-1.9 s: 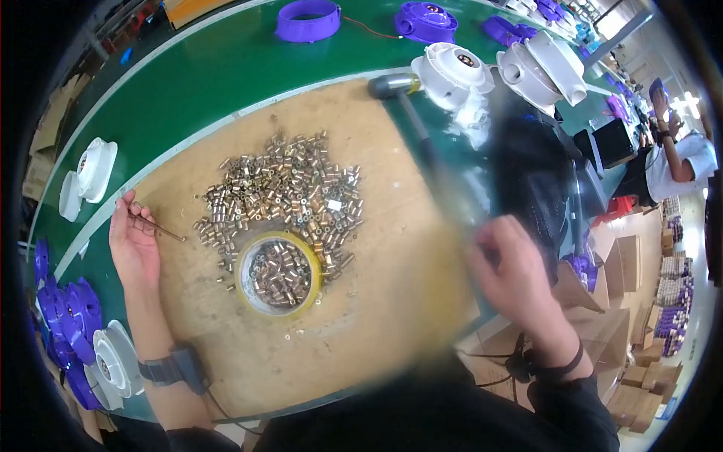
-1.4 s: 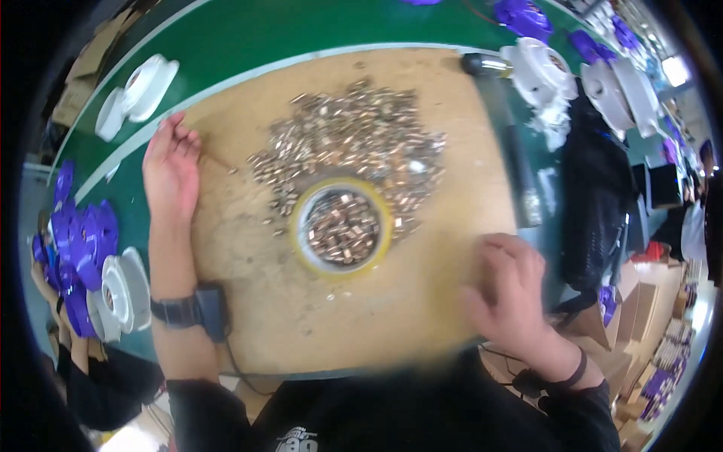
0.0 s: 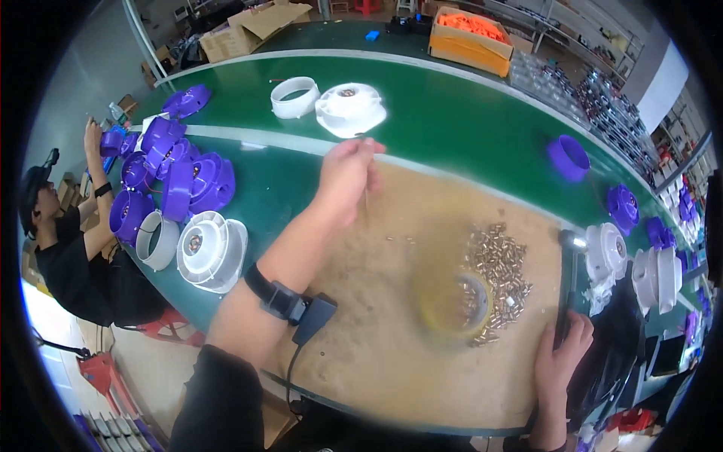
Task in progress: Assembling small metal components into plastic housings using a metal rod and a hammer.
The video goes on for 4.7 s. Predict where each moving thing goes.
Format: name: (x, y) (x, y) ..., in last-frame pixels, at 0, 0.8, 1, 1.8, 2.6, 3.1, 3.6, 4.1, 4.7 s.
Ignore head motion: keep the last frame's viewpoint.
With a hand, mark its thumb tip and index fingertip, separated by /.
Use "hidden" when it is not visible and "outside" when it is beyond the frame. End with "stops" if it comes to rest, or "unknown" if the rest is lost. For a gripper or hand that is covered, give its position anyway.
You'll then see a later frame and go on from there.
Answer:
L-shaped metal hex key: (366, 186) (355, 187) (352, 188) (403, 242) (497, 244) (496, 254) (500, 241) hidden hidden
mallet with yellow and black tips: (571, 277) (571, 277) (571, 277) (571, 277) (570, 279) (577, 278) (644, 273) (663, 232) (709, 217)
white plastic housing: (350, 110) (391, 96) (455, 117) (470, 307) stops
left hand: (367, 140)/(379, 147) (377, 94)/(357, 92) (390, 95)/(398, 115) (386, 179)/(420, 200) (504, 251)/(497, 270) (493, 264)/(489, 275) (480, 260)/(481, 271) stops
right hand: (558, 329)/(573, 315) (552, 330)/(561, 320) (555, 325)/(565, 314) (556, 328)/(574, 310) (558, 324)/(579, 307) (575, 325)/(587, 310) (637, 395)/(635, 348) (632, 388)/(650, 325) (668, 382)/(680, 312)

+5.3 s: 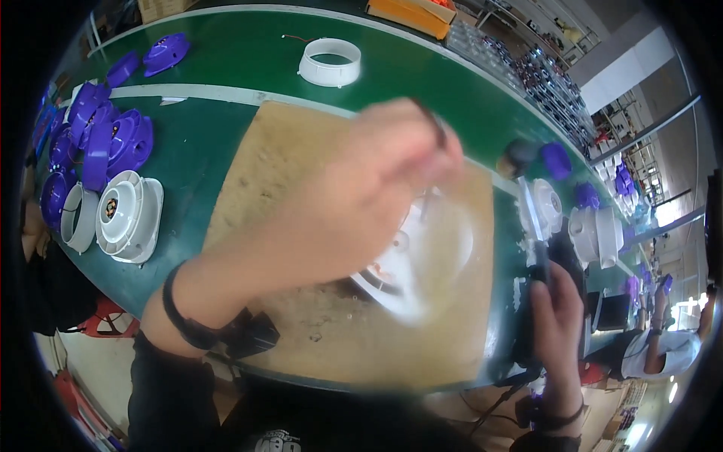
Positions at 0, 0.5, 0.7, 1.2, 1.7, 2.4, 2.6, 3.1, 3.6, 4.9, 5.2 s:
L-shaped metal hex key: (437, 147) (354, 110) (307, 165) (310, 161) (312, 159) (311, 163) (309, 161) (309, 156) (300, 150) (297, 139) (296, 139)
mallet with yellow and black tips: (531, 209) (493, 234) (493, 234) (493, 234) (493, 234) (493, 234) (493, 234) (496, 224) stops
white plastic housing: (411, 251) (411, 251) (406, 237) (505, 180) (497, 146) (445, 112) stops
left hand: (438, 164)/(440, 175) (350, 122)/(340, 135) (343, 133)/(339, 151) (330, 130)/(333, 145) (327, 128)/(331, 145) (326, 131)/(331, 150) (326, 130)/(331, 148) (326, 124)/(331, 141) (315, 121)/(320, 137) (314, 118)/(318, 134) (311, 121)/(314, 134)
right hand: (539, 285)/(543, 264) (446, 319)/(451, 268) (432, 308)/(428, 265) (578, 191)/(554, 173) (548, 158)/(529, 147) (501, 138)/(491, 137) (501, 198)/(511, 205) (485, 225)/(492, 234) (485, 224)/(489, 235) (491, 223)/(494, 234) (482, 225)/(488, 233)

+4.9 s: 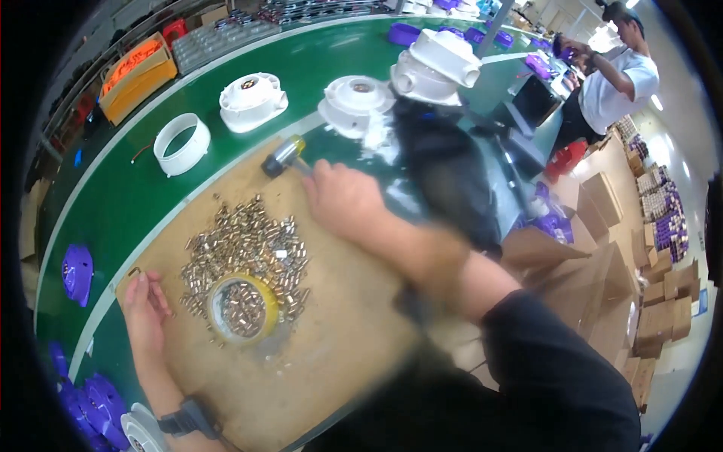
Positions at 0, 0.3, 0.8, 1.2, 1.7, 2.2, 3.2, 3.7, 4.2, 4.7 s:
L-shaped metal hex key: (149, 296) (150, 295) (147, 295) (148, 295) (156, 298) (162, 302) stops
right hand: (317, 177)/(333, 178) (312, 186)/(327, 184) (311, 187)/(326, 187) (312, 182)/(329, 180) (400, 141)/(402, 143) (458, 128)/(455, 145) (462, 132)/(447, 118) (432, 170)/(423, 153) (448, 185)/(429, 181) (456, 203)/(453, 130)

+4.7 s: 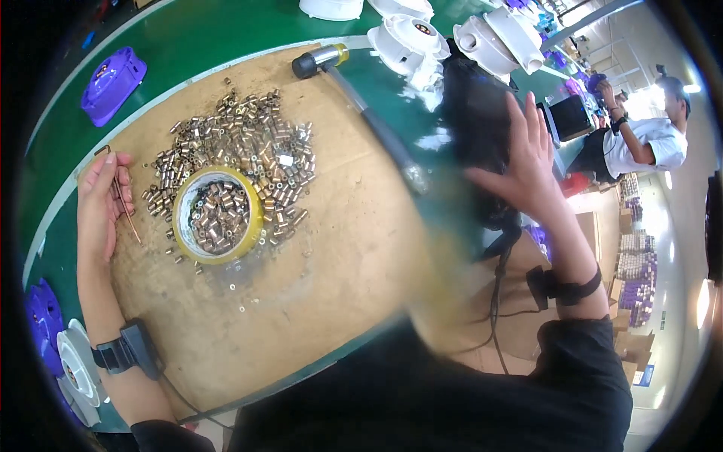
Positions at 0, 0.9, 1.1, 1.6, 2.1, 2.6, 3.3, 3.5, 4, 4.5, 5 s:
purple plastic housing: (113, 85) (113, 85) (113, 85) (113, 85) (113, 85) (113, 85) (113, 85) (113, 85) (113, 85) (195, 18) (116, 48)
right hand: (482, 173)/(507, 99) (519, 118)/(525, 93) (476, 106)/(479, 107) (499, 191)/(499, 187) (495, 180)/(492, 171) (495, 182)/(493, 172) (525, 135)/(528, 131) (512, 114)/(512, 109) (441, 31)/(424, 16) (220, 43)/(224, 27) (269, 61)/(257, 41)

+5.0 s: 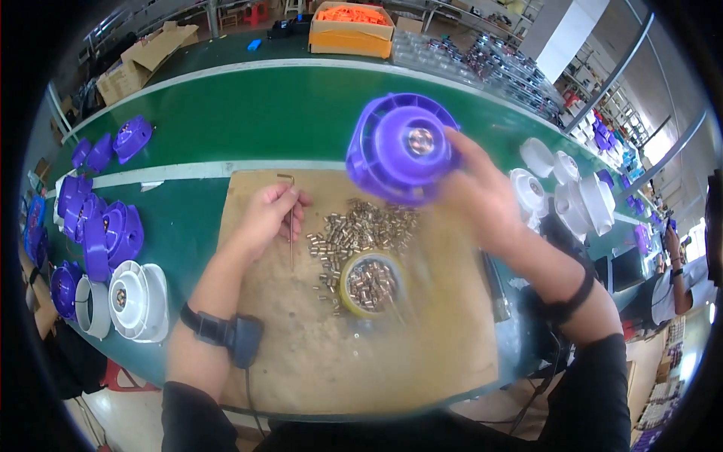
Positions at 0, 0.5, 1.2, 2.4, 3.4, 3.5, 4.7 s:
L-shaped metal hex key: (291, 221) (300, 245) (386, 228) hidden (416, 218) (417, 216) (415, 231)
mallet with yellow and black tips: (483, 249) (483, 249) (483, 249) (488, 238) (667, 170) (581, 193) (507, 237)
purple plastic housing: (404, 149) (381, 287) (392, 297) stops
left hand: (295, 187)/(304, 203) (328, 199)/(329, 218) (394, 236)/(400, 236) (391, 236)/(393, 241) (397, 237)/(398, 238) (394, 238)/(395, 239) (392, 246)/(396, 252)
right hand: (448, 193)/(449, 177) (450, 262)/(434, 265) (492, 255)/(491, 250) (552, 277)/(537, 283) (599, 275)/(583, 259) (554, 290)/(545, 275) (528, 315)/(529, 307)

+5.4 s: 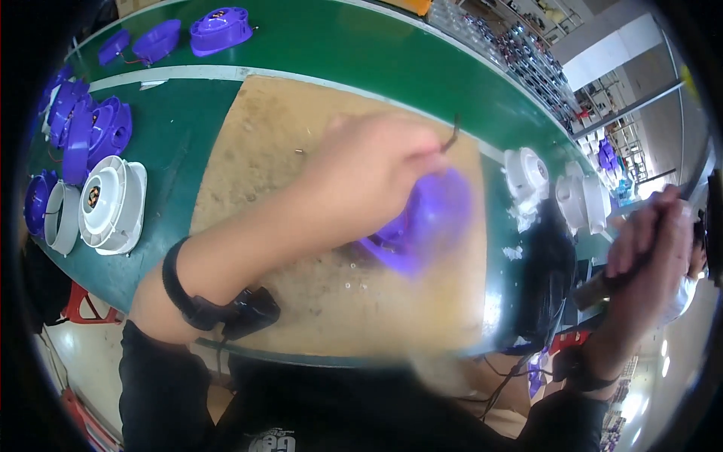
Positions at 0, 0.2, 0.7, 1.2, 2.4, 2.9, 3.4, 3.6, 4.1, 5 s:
L-shaped metal hex key: (445, 147) (415, 100) (386, 88) (378, 88) (331, 58) (389, 101) (406, 116) (412, 119) (428, 151) (299, 16)
mallet with yellow and black tips: (691, 169) (538, 170) (497, 197) stops
purple plastic housing: (418, 220) (418, 220) (418, 220) (410, 201) (484, 95) stops
crumpled white tissue: (523, 214) (523, 214) (523, 214) (523, 214) (523, 214) (544, 198) (440, 200) (439, 211) (426, 241) (520, 221)
left hand: (433, 157)/(426, 164) (431, 87)/(425, 106) (385, 37)/(394, 66) (364, 37)/(375, 59) (297, 25)/(316, 31) (353, 46)/(375, 67) (386, 79)/(407, 98) (399, 87)/(417, 109) (422, 117)/(433, 145) outside
right hand: (681, 204)/(656, 197) (536, 200)/(533, 204) (497, 223)/(504, 215) (463, 257)/(468, 236) (512, 127)/(509, 126) (541, 192)/(550, 187) (467, 223)/(463, 193) (477, 219)/(464, 195) (448, 235)/(435, 239) (509, 168)/(512, 156)

